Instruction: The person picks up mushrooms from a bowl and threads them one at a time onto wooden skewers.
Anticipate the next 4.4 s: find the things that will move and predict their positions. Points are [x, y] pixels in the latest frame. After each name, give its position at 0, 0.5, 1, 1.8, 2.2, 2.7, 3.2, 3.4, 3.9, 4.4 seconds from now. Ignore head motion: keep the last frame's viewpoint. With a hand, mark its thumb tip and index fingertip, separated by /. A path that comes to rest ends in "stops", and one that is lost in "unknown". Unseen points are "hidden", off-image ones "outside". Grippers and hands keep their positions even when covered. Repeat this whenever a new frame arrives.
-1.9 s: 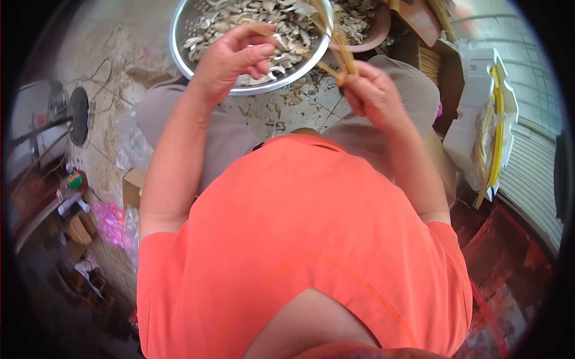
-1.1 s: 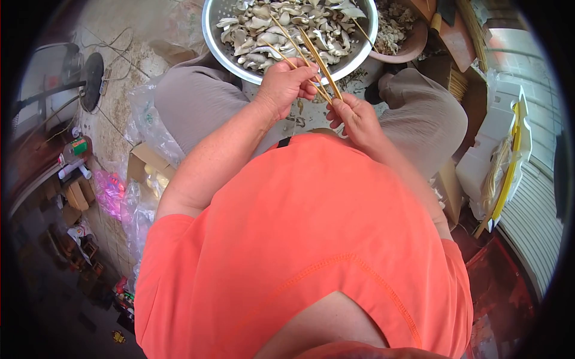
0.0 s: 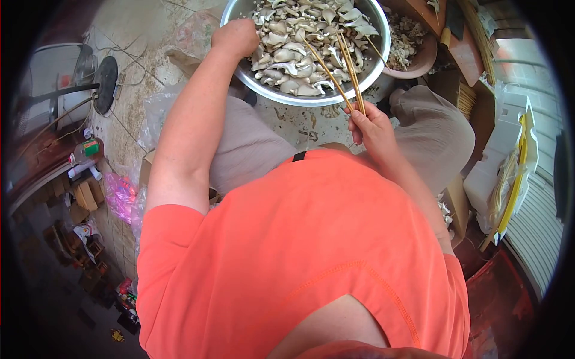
bunch of wooden skewers: [352, 74] [354, 75] [359, 74] [372, 71] [377, 58] [381, 63] [368, 80] [368, 83] stops
single wooden skewer: [330, 74] [321, 72] [322, 76] [326, 74] [335, 56] [336, 58] [315, 79] [318, 82] [320, 84] [322, 89]
white oyster mushroom piece: hidden [293, 42] [290, 33] [311, 46] [355, 69] [361, 77] [347, 97] [347, 101] stops
left hand: [249, 35]/[248, 34] [296, 46]/[296, 39] [280, 33]/[281, 30] [303, 47]/[298, 39] [336, 61]/[330, 52] [263, 25]/[255, 24] [266, 41]/[281, 43] [267, 45]/[287, 51] [274, 48]/[274, 47] [284, 53]/[276, 48]
right hand: [354, 111]/[346, 113] [350, 114]/[345, 113] [354, 116]/[349, 114] [356, 113]/[353, 113] [358, 93]/[355, 93] [363, 98]/[360, 97] [355, 121]/[351, 117] [354, 123]/[351, 120] stops

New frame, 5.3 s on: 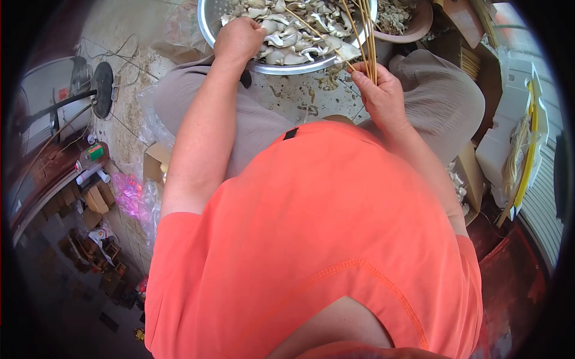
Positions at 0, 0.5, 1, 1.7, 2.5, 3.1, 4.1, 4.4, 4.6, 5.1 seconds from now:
bunch of wooden skewers: [368, 40] [355, 45] [358, 48] [373, 41] [358, 45] [353, 51] [382, 47] [372, 47] [372, 47] [365, 51]
single wooden skewer: [319, 35] [302, 48] [307, 51] [322, 31] [307, 46] [312, 53] [335, 36] [323, 41] [324, 45] [327, 45]
white oyster mushroom piece: [347, 53] [336, 62] [338, 64] [349, 52] [339, 63] [340, 65] [361, 57] [352, 60] stops
grey oyster mushroom piece: [332, 43] [320, 54] [322, 56] [336, 43] [323, 56] [325, 59] [348, 48] [338, 52] stops
oyster mushroom piece: hidden [257, 17] [285, 27] [324, 31] [312, 44] [314, 49] [339, 35] [329, 40] stops
oyster mushroom piece: hidden hidden hidden hidden [262, 16] [300, 39] [328, 24] [316, 31] stops
oyster mushroom piece: hidden hidden hidden hidden hidden hidden [293, 10] [283, 9] [285, 10] [301, 31]
left hand: [262, 32]/[255, 34] [251, 20]/[254, 23] [281, 32]/[282, 35] [269, 20]/[266, 15] [259, 19]/[252, 12] [298, 41]/[293, 32] [294, 11]/[296, 13] [279, 9]/[281, 12] [285, 12]/[287, 15] [301, 27]/[304, 30]
right hand: [353, 74]/[351, 74] [346, 84]/[343, 84] [347, 86]/[345, 85] [356, 74]/[353, 75] [349, 85]/[346, 83] [351, 87]/[351, 82] [369, 79]/[366, 77] [361, 82]/[359, 79] stops

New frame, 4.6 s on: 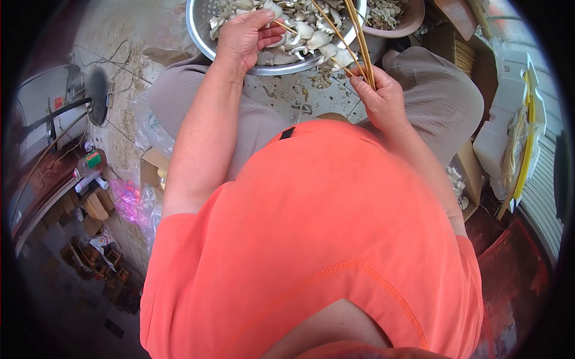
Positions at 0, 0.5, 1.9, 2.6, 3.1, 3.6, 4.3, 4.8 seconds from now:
single wooden skewer: [313, 43] [316, 43] [319, 38] [329, 31] [331, 31] [319, 40] stops
grey oyster mushroom piece: [328, 51] [327, 51] [335, 50] [341, 47] [343, 45] [334, 53] stops
oyster mushroom piece: [318, 40] [316, 41] [326, 38] [333, 34] [334, 33] [325, 40] stops
oyster mushroom piece: [305, 31] [303, 31] [314, 27] [321, 22] [322, 21] [313, 30] stops
oyster mushroom piece: [272, 10] [289, 30] [304, 24] [311, 20] [312, 19] [304, 28] [307, 33] [306, 33]
oyster mushroom piece: hidden hidden hidden hidden [288, 15] [278, 9] [291, 17] [300, 22]
left hand: [272, 12]/[274, 15] [289, 26]/[293, 29] [276, 14]/[284, 6] [302, 48]/[302, 43] [293, 23]/[291, 17] [273, 12]/[273, 7] [287, 18]/[287, 15] [293, 24]/[293, 22]

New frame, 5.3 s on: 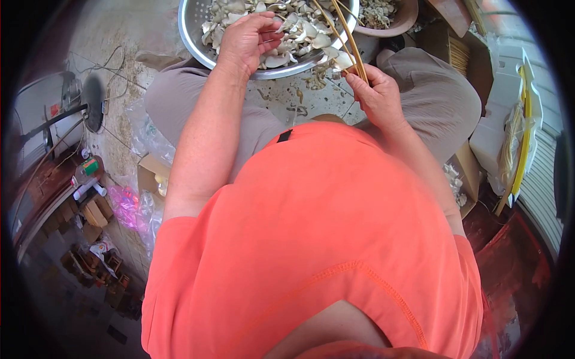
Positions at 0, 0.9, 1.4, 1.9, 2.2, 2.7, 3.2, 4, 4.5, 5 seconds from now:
bunch of wooden skewers: [350, 40] outside outside [336, 26] [343, 31] [327, 38] [329, 41] [332, 44] [335, 33] [355, 33]
single wooden skewer: [314, 40] outside outside outside outside outside outside outside hidden hidden
single wooden skewer: hidden hidden hidden [324, 24] [330, 26] [320, 41] [316, 43] [319, 49] [317, 34] [338, 29]
pale oyster mushroom piece: hidden hidden hidden hidden hidden [284, 9] [281, 6] [293, 16] [335, 53] [352, 48]
left hand: [269, 20]/[273, 16] [273, 28]/[275, 24] [266, 28]/[265, 23] [278, 32]/[276, 32] [294, 28]/[283, 23] [284, 12]/[283, 14] [275, 8]/[274, 8] [286, 18]/[285, 17] [333, 46]/[332, 45] [306, 42]/[303, 33]
right hand: [348, 77]/[344, 77] outside outside [351, 66]/[344, 74] [354, 70]/[345, 80] [343, 74]/[337, 82] [343, 79]/[338, 85] [347, 83]/[342, 88] [346, 76]/[341, 79] [356, 67]/[350, 70]

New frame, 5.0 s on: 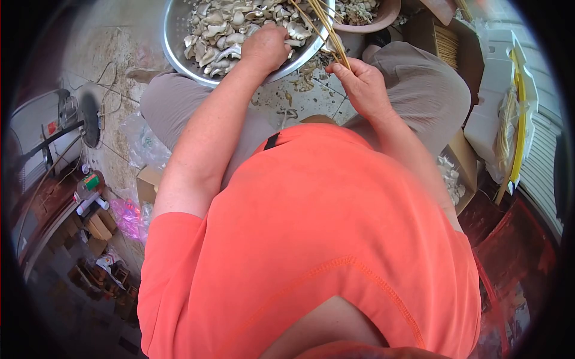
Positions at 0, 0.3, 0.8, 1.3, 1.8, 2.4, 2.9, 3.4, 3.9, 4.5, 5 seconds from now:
bunch of wooden skewers: [331, 32] [313, 37] [303, 44] [304, 45] [302, 45] [302, 47] [305, 49] [313, 42] [343, 29] stops
single wooden skewer: [313, 31] [299, 39] [292, 49] [292, 49] [291, 49] [293, 52] [291, 52] [291, 45] [322, 24] stops
pale oyster mushroom piece: [329, 48] [317, 53] [314, 60] [315, 60] [314, 61] [315, 63] [315, 64] [313, 56] [332, 40] stops
oyster mushroom piece: hidden [274, 28] [252, 19] [257, 22] [255, 21] [262, 21] [299, 60] [295, 44] [320, 19] stops
left hand: [285, 47]/[282, 37] [279, 34]/[280, 39] [250, 20]/[256, 24] [262, 28]/[253, 24] [249, 23]/[249, 19] [255, 25]/[250, 19] [292, 52]/[287, 43] [289, 42]/[288, 37] [297, 24]/[297, 25] [309, 23]/[302, 28] [304, 26]/[296, 29]
right hand: [334, 67]/[329, 71] [328, 74]/[324, 78] [323, 83]/[319, 85] [322, 82]/[319, 86] [322, 83]/[319, 85] [323, 86]/[322, 91] [323, 86]/[322, 89] [323, 76]/[323, 82] [339, 60]/[333, 61] stops

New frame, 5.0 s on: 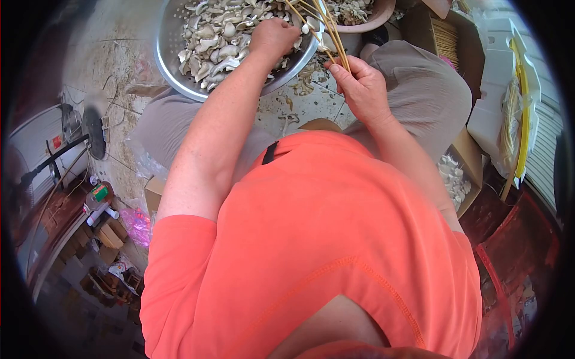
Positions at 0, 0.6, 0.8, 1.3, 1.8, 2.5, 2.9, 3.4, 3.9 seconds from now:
bunch of wooden skewers: [334, 34] [305, 44] [300, 46] [298, 52] [299, 54] [330, 40] [336, 40] [301, 51] [304, 57]
single wooden skewer: [312, 31] [286, 49] [283, 55] [283, 59] [285, 63] [313, 36] [318, 36] [287, 56] [285, 60]
pale oyster mushroom piece: [324, 43] [307, 61] [306, 65] [306, 69] [306, 70] [327, 50] [330, 49] [309, 67] [309, 71]
oyster mushroom piece: [311, 25] [288, 46] [286, 51] [288, 54] [289, 57] [313, 32] [316, 31] [290, 54] [291, 58]
round oyster mushroom piece: hidden [242, 28] [240, 28] [245, 28] [248, 31] [303, 19] [305, 17] [277, 45] [277, 49]
left hand: [296, 32]/[289, 35] [247, 39]/[254, 39] [241, 45]/[241, 45] [238, 38]/[246, 38] [242, 39]/[248, 40] [270, 34]/[269, 31] [278, 39]/[286, 31] [242, 34]/[248, 36] [241, 35]/[247, 36]
right hand: [332, 68]/[327, 68] [318, 84]/[315, 83] [317, 88]/[314, 87] [317, 90]/[314, 87] [320, 92]/[318, 87] [334, 72]/[332, 70] [337, 72]/[333, 68] [321, 90]/[319, 85] [321, 92]/[319, 86]

